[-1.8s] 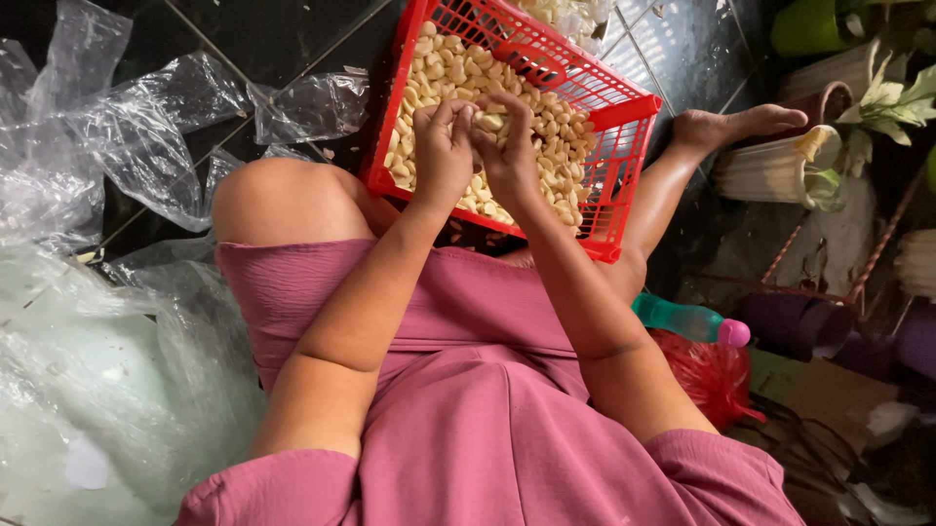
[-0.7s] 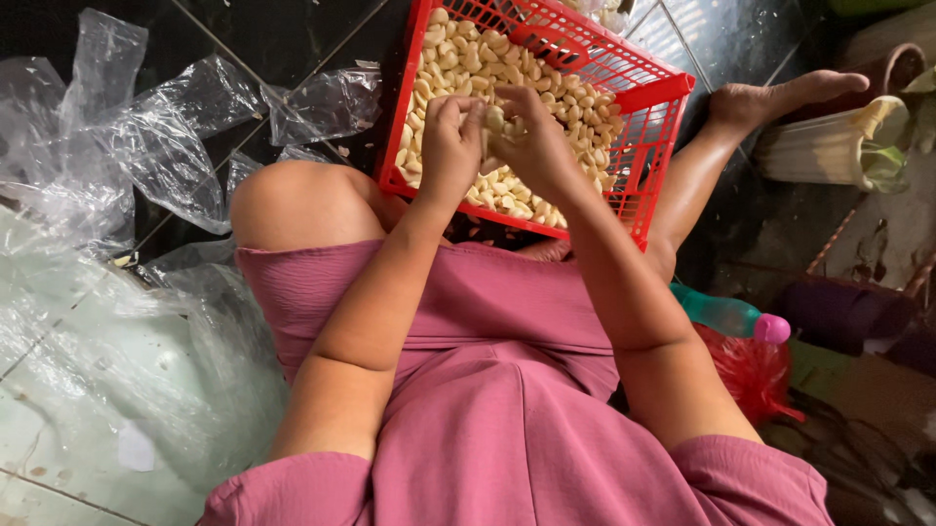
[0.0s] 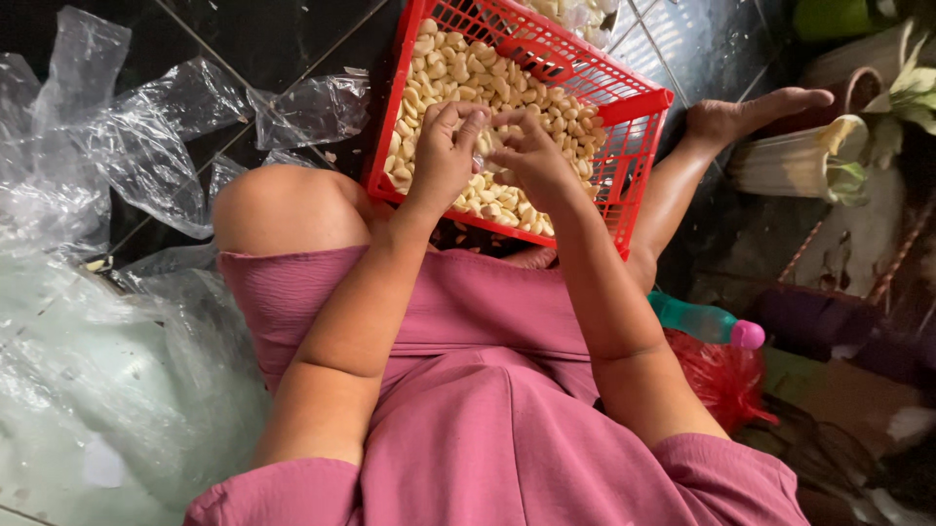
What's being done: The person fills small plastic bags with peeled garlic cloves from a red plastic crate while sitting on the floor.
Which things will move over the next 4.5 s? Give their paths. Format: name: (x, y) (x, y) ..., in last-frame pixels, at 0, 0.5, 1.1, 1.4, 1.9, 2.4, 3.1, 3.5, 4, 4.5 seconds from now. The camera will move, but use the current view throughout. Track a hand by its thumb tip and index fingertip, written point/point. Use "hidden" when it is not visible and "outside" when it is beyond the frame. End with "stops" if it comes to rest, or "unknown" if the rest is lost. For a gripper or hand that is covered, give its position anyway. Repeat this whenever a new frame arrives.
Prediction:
small clear plastic bag: (486, 143) (497, 131) (505, 125) (494, 121) (547, 105) (573, 108) (523, 143) (464, 140) (519, 229) (509, 227)
left hand: (484, 119)/(492, 116) (481, 125)/(486, 115) (495, 102)/(489, 107) (484, 97)/(480, 96) (540, 84)/(542, 89) (578, 66)/(567, 74) (463, 150)/(506, 187) (474, 148)/(502, 152) (521, 270)/(556, 213) (502, 196)/(449, 143)
right hand: (490, 159)/(496, 131) (517, 144)/(529, 128) (558, 71)/(563, 67) (480, 159)/(486, 114) (546, 143)/(575, 137) (595, 135)/(586, 107) (469, 126)/(487, 125) (504, 193)/(500, 190) (486, 215)/(485, 208) (513, 215)/(507, 207)

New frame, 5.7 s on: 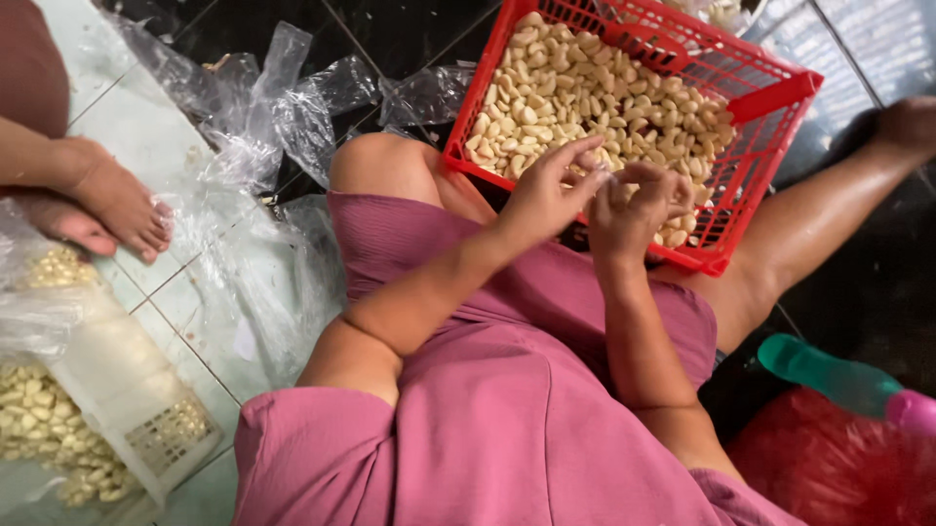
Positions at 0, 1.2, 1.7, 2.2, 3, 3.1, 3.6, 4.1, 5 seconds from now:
small clear plastic bag: (339, 88) (347, 108) (448, 74) (573, 139) (556, 132) (577, 155) (553, 142) (560, 193) (585, 165)
left hand: (603, 184)/(610, 150) (362, 116)/(337, 77) (442, 75)/(452, 59) (622, 219)/(616, 177) (559, 198)/(574, 189) (538, 188)/(547, 163) (540, 189)/(544, 183) (562, 234)/(540, 210) (558, 169)/(571, 156)
right hand: (605, 184)/(625, 179) (639, 185)/(654, 151) (617, 189)/(624, 170) (601, 198)/(614, 196) (583, 200)/(581, 178) (587, 203)/(586, 176) (562, 205)/(564, 199) (554, 247)/(567, 194) (586, 171)/(622, 115)

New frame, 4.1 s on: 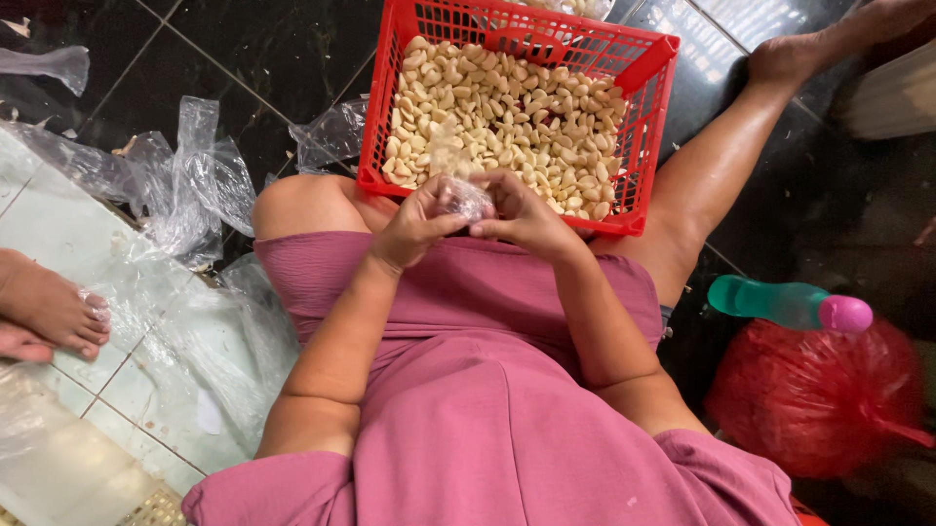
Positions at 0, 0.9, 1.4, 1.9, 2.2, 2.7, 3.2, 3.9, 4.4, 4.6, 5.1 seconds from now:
small clear plastic bag: (459, 187) (479, 157) (436, 108) (426, 97) (447, 105) (449, 114) (452, 109) (453, 105) (463, 108) (457, 109) (440, 107)
handful of peeled garlic cloves: hidden hidden hidden hidden hidden hidden hidden hidden (482, 91) (483, 73) (442, 83)
left hand: (471, 225)/(444, 207) (458, 167)/(465, 152) (431, 88)/(433, 75) (423, 85)/(415, 82) (440, 97)/(438, 88) (429, 103)/(442, 100) (437, 96)/(442, 97) (440, 94)/(439, 100) (444, 98)/(452, 100) (442, 95)/(452, 102) (434, 93)/(442, 90)
right hand: (475, 240)/(476, 188) (484, 162)/(502, 104) (415, 194)/(417, 124) (475, 157)/(472, 153) (490, 122)/(492, 117) (458, 127)/(461, 90) (473, 149)/(508, 108) (500, 161)/(499, 146) (471, 121)/(462, 97) (462, 91)/(466, 90) (447, 107)/(437, 77)

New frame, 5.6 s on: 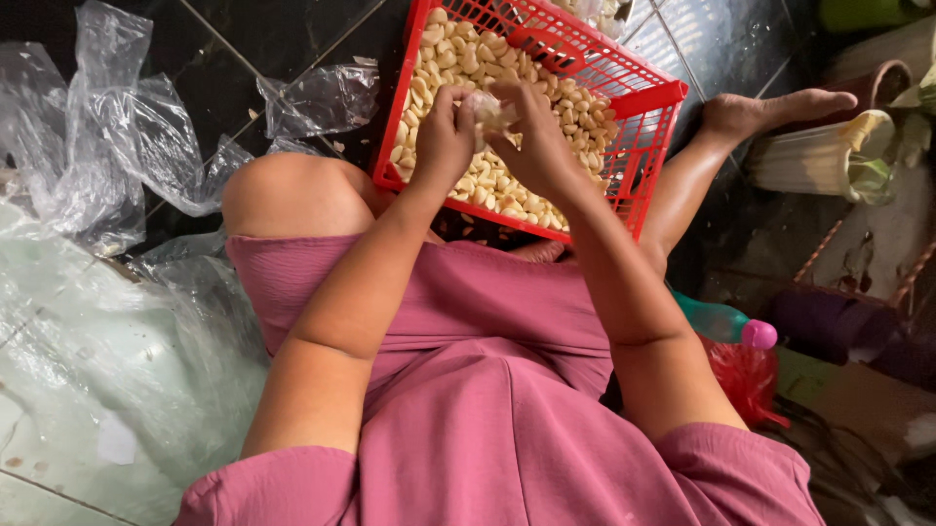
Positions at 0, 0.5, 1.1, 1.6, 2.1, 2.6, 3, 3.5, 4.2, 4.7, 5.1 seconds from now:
small clear plastic bag: (486, 114) (496, 129) (492, 108) (504, 113) (497, 107) (493, 105) (490, 95) (492, 105) stops
left hand: (473, 100)/(479, 100) (488, 118)/(494, 109) (474, 91)/(476, 93) (495, 112)/(487, 105) (483, 106)/(483, 94) (478, 101)/(480, 92) (470, 90)/(472, 85) (476, 92)/(479, 86) stops
right hand: (493, 138)/(495, 95) (502, 135)/(511, 117) (479, 158)/(499, 123) (474, 177)/(481, 135) (533, 156)/(528, 139) (521, 116)/(495, 81) (532, 81)/(526, 71) (466, 168)/(491, 125) (529, 164)/(527, 147) (496, 93)/(504, 84) (501, 97)/(501, 71)

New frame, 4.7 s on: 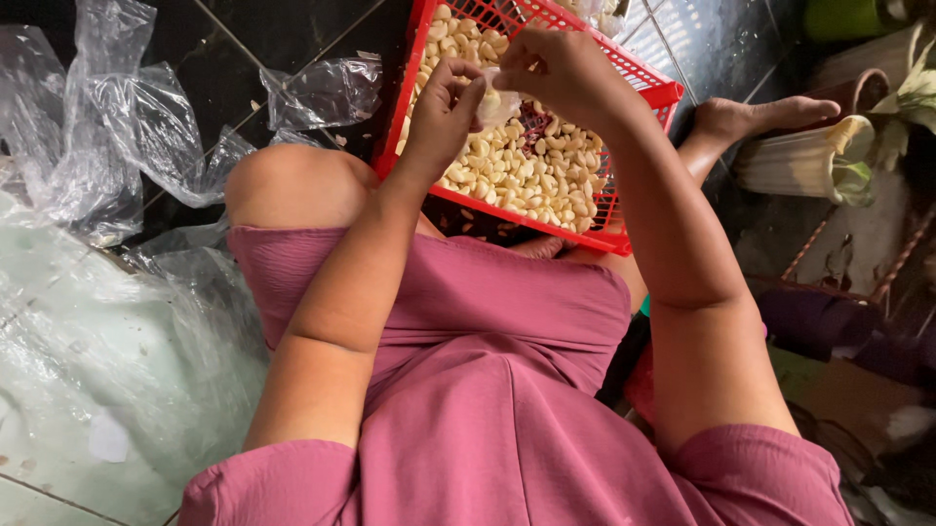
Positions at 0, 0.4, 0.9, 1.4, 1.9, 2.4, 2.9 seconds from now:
small clear plastic bag: (497, 99) (494, 98) (534, 94) (556, 63) (517, 123) (550, 223) (526, 192)
left hand: (489, 85)/(486, 88) (489, 87)/(487, 82) (551, 49)/(545, 29) (501, 84)/(510, 119) (488, 99)/(535, 114) (541, 251)/(587, 183) (522, 164)/(460, 91)
right hand: (501, 89)/(508, 80) (504, 94)/(505, 68) (633, 57)/(669, 37) (523, 74)/(520, 84) (539, 194)/(511, 181) (506, 211)/(498, 197) (526, 169)/(525, 161)

